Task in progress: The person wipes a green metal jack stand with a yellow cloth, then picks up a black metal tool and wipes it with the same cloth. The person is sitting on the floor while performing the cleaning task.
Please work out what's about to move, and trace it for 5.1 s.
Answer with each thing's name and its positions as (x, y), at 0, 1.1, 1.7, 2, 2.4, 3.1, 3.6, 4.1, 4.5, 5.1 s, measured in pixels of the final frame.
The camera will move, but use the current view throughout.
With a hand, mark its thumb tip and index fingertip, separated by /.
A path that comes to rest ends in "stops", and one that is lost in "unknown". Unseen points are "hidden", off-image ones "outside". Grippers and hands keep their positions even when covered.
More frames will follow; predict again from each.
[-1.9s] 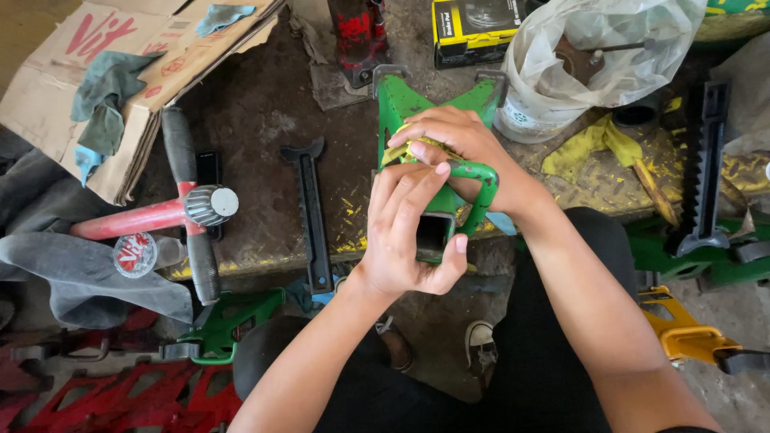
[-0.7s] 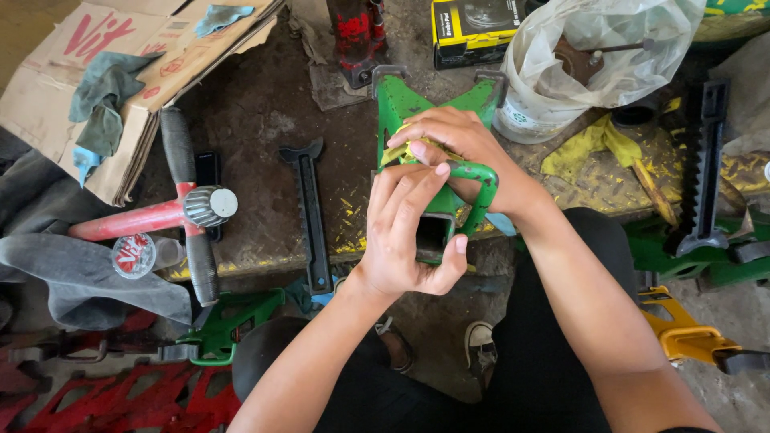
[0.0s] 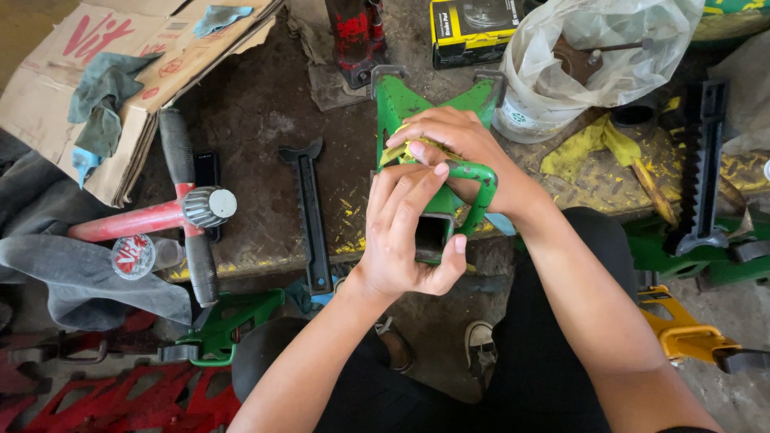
green metal jack stand: (436, 180) (433, 182) (427, 161) (431, 162) (432, 164) (431, 161) (428, 165) (434, 154) (423, 167) (424, 167)
yellow cloth: (402, 149) (402, 147) (431, 117) (426, 130) (424, 132) (428, 121) (418, 144) (465, 91) (414, 141) (379, 107)
left hand: (464, 233)/(440, 168) (464, 234)/(440, 167) (463, 235)/(448, 186) (466, 242)/(450, 202) (465, 245)/(457, 188) (459, 244)/(456, 202) (461, 248)/(454, 204) (457, 240)/(456, 194) (457, 246)/(452, 202) (454, 253)/(449, 217)
right hand: (408, 151)/(397, 144) (413, 149)/(399, 142) (427, 137)/(424, 118) (421, 150)/(413, 134) (427, 174)/(414, 132) (434, 132)/(427, 111) (418, 165)/(403, 146) (479, 89)/(464, 85) (414, 153)/(403, 138) (370, 120)/(369, 112)

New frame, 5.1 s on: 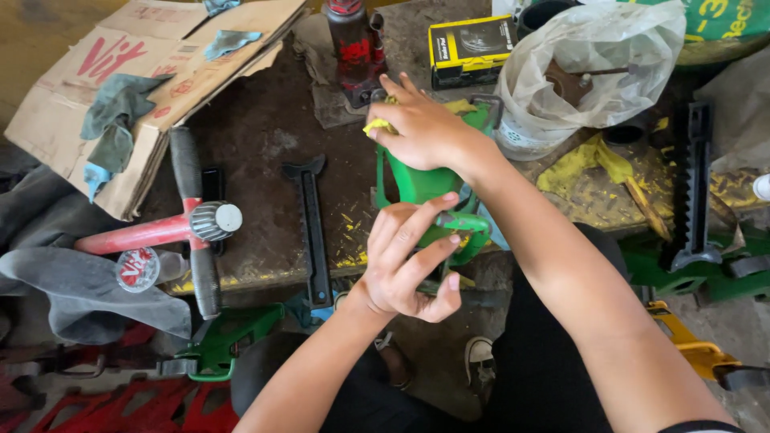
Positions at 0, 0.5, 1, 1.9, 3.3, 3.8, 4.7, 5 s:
yellow cloth: (383, 124) (423, 171) (409, 179) stops
right hand: (374, 136)/(372, 128) (403, 159)/(412, 186) (420, 147)/(404, 166) (407, 174)/(404, 169) (417, 157)/(405, 169) stops

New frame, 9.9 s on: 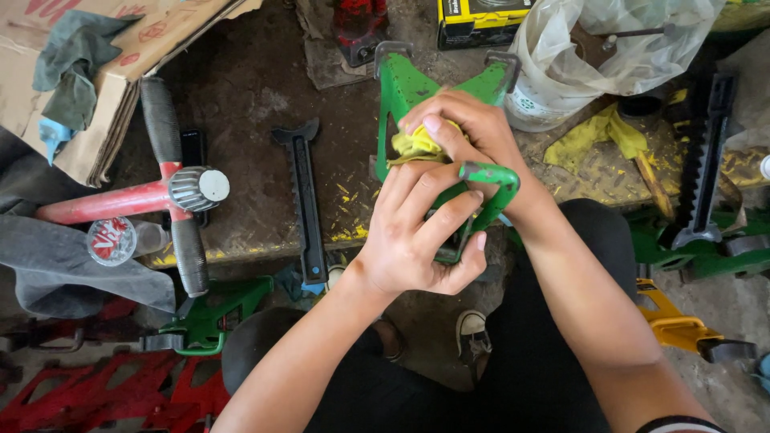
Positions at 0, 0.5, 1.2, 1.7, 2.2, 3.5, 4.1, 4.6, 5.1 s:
right hand: (428, 119)/(415, 130) (428, 122)/(418, 128) (428, 123)/(419, 127) (427, 123)/(418, 129) (428, 124)/(416, 129) (422, 134)/(418, 129) stops

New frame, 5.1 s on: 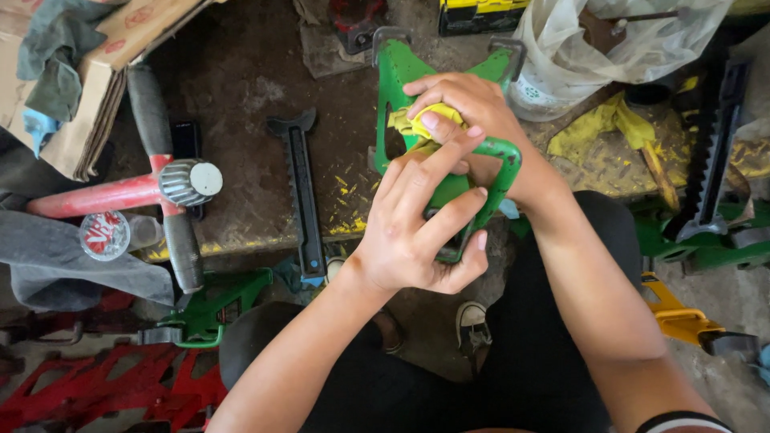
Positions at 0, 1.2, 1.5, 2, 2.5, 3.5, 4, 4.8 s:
yellow cloth: (425, 120) (461, 88) (448, 102) (437, 119) stops
right hand: (424, 120)/(418, 115) (475, 64)/(474, 59) (448, 98)/(453, 78) (440, 110)/(439, 101) (437, 112)/(438, 99) (434, 124)/(433, 110) stops

